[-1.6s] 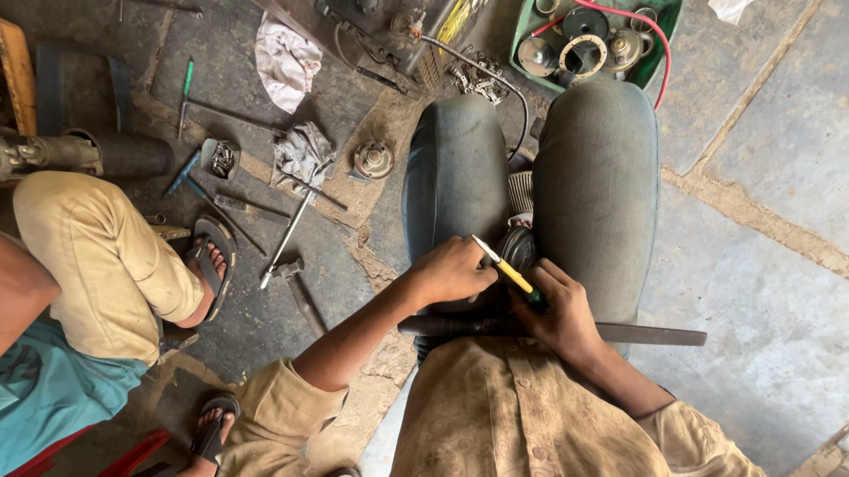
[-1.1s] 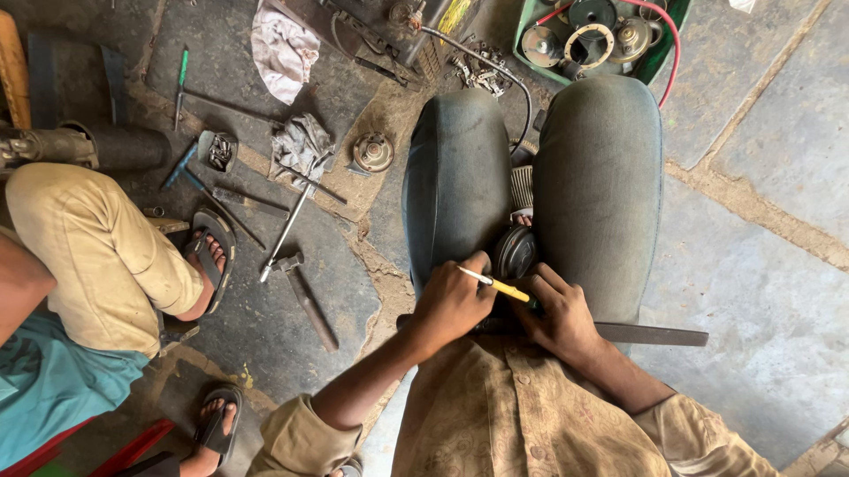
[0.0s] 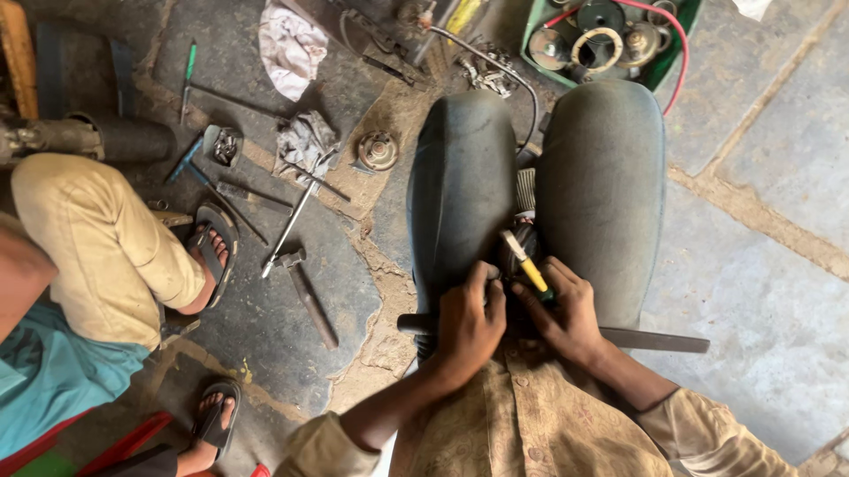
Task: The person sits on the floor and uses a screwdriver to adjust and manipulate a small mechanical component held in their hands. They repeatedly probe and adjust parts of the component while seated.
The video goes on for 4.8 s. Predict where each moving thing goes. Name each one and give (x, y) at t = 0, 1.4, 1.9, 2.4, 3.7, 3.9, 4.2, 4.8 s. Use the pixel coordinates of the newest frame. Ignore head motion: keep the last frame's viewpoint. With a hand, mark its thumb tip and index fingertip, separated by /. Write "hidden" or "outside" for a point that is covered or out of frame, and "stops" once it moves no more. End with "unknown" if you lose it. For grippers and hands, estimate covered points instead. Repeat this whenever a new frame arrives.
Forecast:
round rusty vehicle horn: (515, 254) (517, 267) (507, 267) (505, 256) (506, 250) (504, 256) (502, 267) (512, 267)
green-handled screwdriver with yellow shaft: (531, 272) (586, 208) (570, 206) (527, 227) (523, 213) (520, 214) (502, 222) (520, 209)
left hand: (496, 280)/(498, 279) (486, 295)/(487, 284) (476, 284)/(479, 273) (482, 270)/(483, 277) (485, 277)/(487, 271) (485, 283)/(488, 274) (481, 291)/(483, 291) (484, 292)/(481, 289)
right hand: (517, 286)/(528, 282) (540, 244)/(534, 255) (534, 242)/(526, 247) (498, 282)/(526, 229) (492, 279)/(531, 215) (490, 281)/(529, 215) (489, 292)/(517, 224) (488, 271)/(515, 236)

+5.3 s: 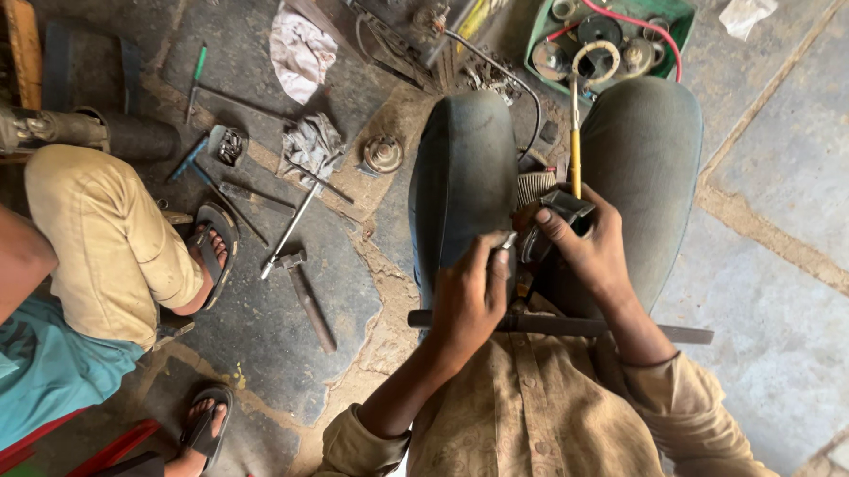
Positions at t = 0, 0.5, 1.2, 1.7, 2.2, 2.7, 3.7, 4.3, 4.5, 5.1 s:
round rusty vehicle horn: (549, 225) (560, 209) (561, 222) (569, 220) (566, 229) (586, 230) (585, 262) (551, 260) (553, 235) (532, 214)
green-handled screwdriver with yellow shaft: (576, 159) (587, 140) (595, 155) (599, 155) (586, 170) (629, 168) (595, 211) (624, 231) (611, 208) (590, 175)
left hand: (502, 252)/(506, 243) (509, 263)/(513, 243) (526, 267)/(526, 261) (534, 257)/(538, 250) (531, 267)/(537, 256) (528, 266)/(526, 263) (552, 275)/(541, 243) (545, 290)/(528, 234) (542, 255)/(534, 208) (544, 258)/(494, 177)
right hand: (538, 218)/(547, 198) (598, 174)/(545, 191) (602, 200)/(546, 201) (615, 183)/(549, 188) (613, 186)/(548, 205) (647, 203)/(573, 208) (645, 231)/(569, 227) (578, 326)/(574, 216) (585, 283)/(572, 192) (627, 235)/(546, 190)

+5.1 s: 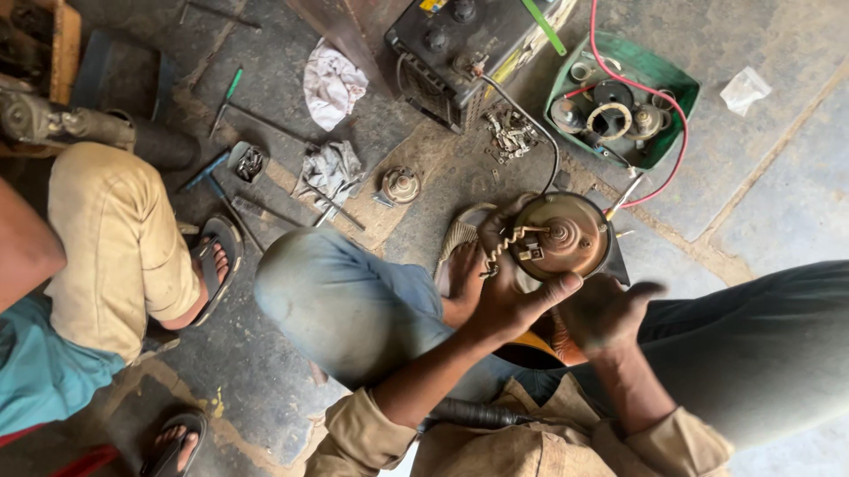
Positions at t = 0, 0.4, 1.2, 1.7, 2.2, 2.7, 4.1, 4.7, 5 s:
round rusty vehicle horn: (562, 240) (522, 194) (510, 199) (525, 219) (546, 240) (535, 246) (547, 249) stops
green-handled screwdriver with yellow shaft: (614, 209) (591, 223) (718, 138) stops
red cable: (666, 98) (666, 98) (666, 98) (666, 98) (666, 98) (666, 98) (644, 130) (648, 128) (703, 123)
black cable: (541, 129) (541, 129) (532, 119) (612, 85) (607, 116) (600, 117) (626, 116) (609, 116) (614, 109)
left hand: (574, 282)/(524, 202) (498, 196)/(513, 128) (491, 167)/(525, 146) (521, 183)/(536, 174) (549, 208)/(555, 192) (537, 214)/(536, 202) (538, 205)/(551, 205) (534, 203)/(532, 198) (538, 198)/(537, 196)
right hand: (651, 268)/(567, 222) (588, 193)/(592, 196) (476, 189)/(482, 192) (571, 160)/(538, 166) (571, 201)/(549, 200) (558, 206)/(536, 207) (622, 194)/(612, 196) (670, 199)/(666, 202) (619, 190)/(624, 189)

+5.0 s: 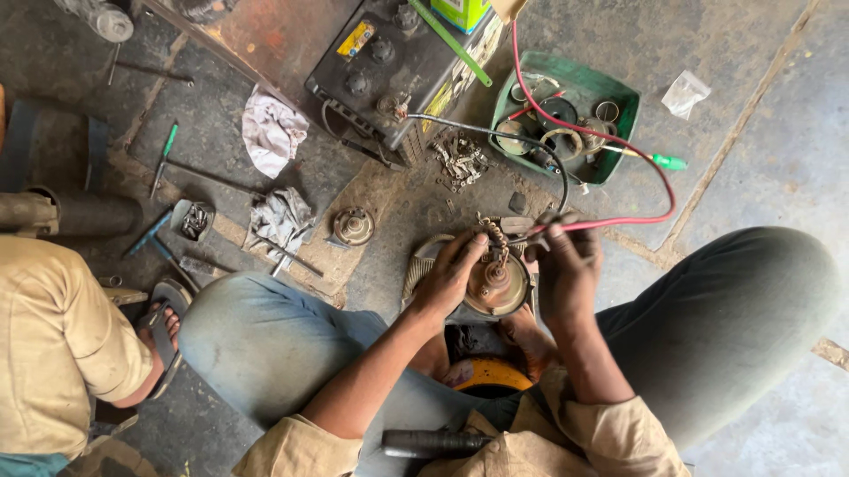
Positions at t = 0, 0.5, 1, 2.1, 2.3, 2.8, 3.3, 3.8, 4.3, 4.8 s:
round rusty vehicle horn: (495, 282) (495, 282) (495, 282) (489, 295) (488, 296) (495, 301) (492, 299) (491, 302) stops
small yellow screwdriver: (563, 261) (563, 261) (563, 261) (563, 261) (575, 259) (562, 276) (538, 308) (540, 314) stops
black cable: (537, 143) (541, 141) (539, 139) (512, 157) (508, 161) (517, 162) (500, 159) stops
left hand: (478, 238)/(482, 230) (478, 239)/(489, 232) (482, 237)/(499, 243) (490, 253)/(496, 254) (493, 251)/(497, 251) (499, 257)/(507, 255) (501, 258)/(499, 248) stops
right hand: (555, 225)/(560, 223) (534, 237)/(542, 233) (533, 236)/(541, 233) (570, 264)/(591, 278) (580, 271)/(607, 278) (588, 246)/(579, 250) (573, 327)/(564, 303) (578, 332)/(564, 311) (578, 336)/(563, 313) (579, 341)/(557, 316)

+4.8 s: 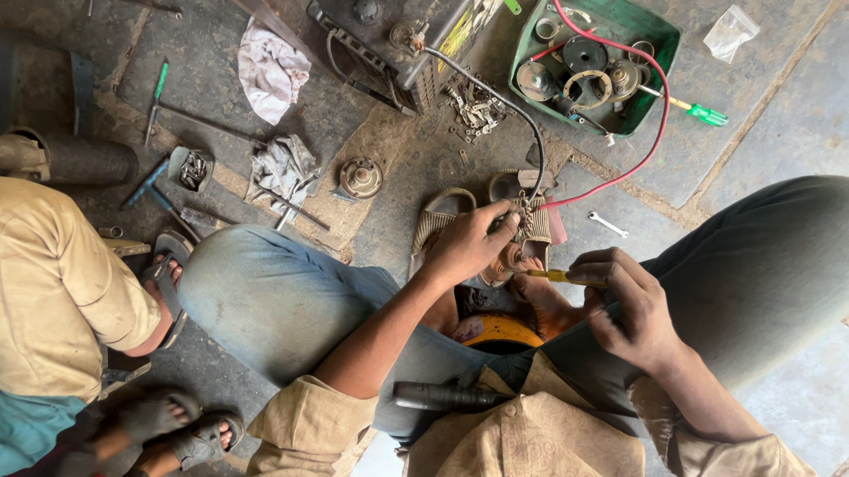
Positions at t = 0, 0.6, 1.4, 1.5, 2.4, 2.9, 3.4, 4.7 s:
round rusty vehicle horn: (499, 262) (497, 264) (492, 268) (493, 268) (485, 277) stops
small yellow screwdriver: (560, 276) (553, 275) (545, 283) (546, 283) (527, 296) stops
black cable: (517, 109) (513, 112) (511, 114) (509, 114) (502, 118) stops
left hand: (517, 220)/(509, 204) (518, 220)/(508, 201) (513, 229)/(509, 224) (513, 230)/(510, 225) (514, 238)/(509, 231) (512, 235)/(509, 235) (514, 236)/(512, 233) (513, 238)/(511, 229)
right hand: (598, 302)/(577, 275) (567, 291)/(565, 264) (560, 296)/(559, 273) (558, 299)/(561, 277) (550, 310)/(541, 282) stops

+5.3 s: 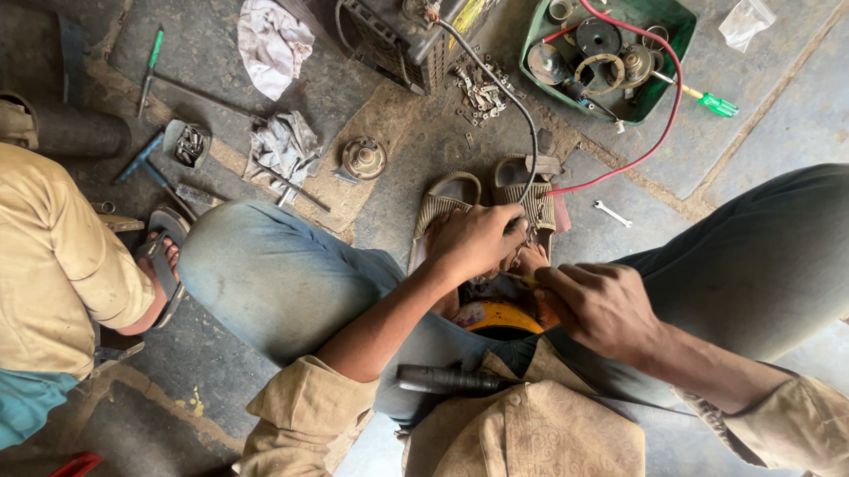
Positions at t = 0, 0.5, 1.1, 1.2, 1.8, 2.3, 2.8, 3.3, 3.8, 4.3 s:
round rusty vehicle horn: (492, 268) (491, 267) (510, 249) (509, 248) (512, 241) stops
small yellow screwdriver: (531, 282) (530, 287) (558, 216) (551, 208) (581, 189) (568, 225) (562, 221) stops
red cable: (678, 69) (678, 69) (678, 69) (677, 64) (667, 71) (662, 94) (658, 94) (657, 95) (654, 97) (647, 100)
black cable: (515, 98) (517, 98) (530, 92) (528, 92) (559, 78) (555, 84) stops
left hand: (524, 225)/(519, 219) (523, 223)/(517, 222) (525, 205)/(524, 193) (525, 205)/(523, 198) (519, 199)/(527, 193) (523, 190)/(523, 181) (521, 187)/(526, 192) (521, 186)/(526, 193) (519, 188)/(524, 191) (518, 186)/(522, 185)
right hand: (543, 293)/(543, 278) (542, 282)/(532, 308) (550, 175)/(540, 185) (563, 164)/(552, 180) (589, 152)/(583, 162) (578, 182)/(570, 191) (556, 190)/(547, 199) (553, 190)/(549, 195) (553, 191)/(546, 198) (551, 191)/(544, 199)

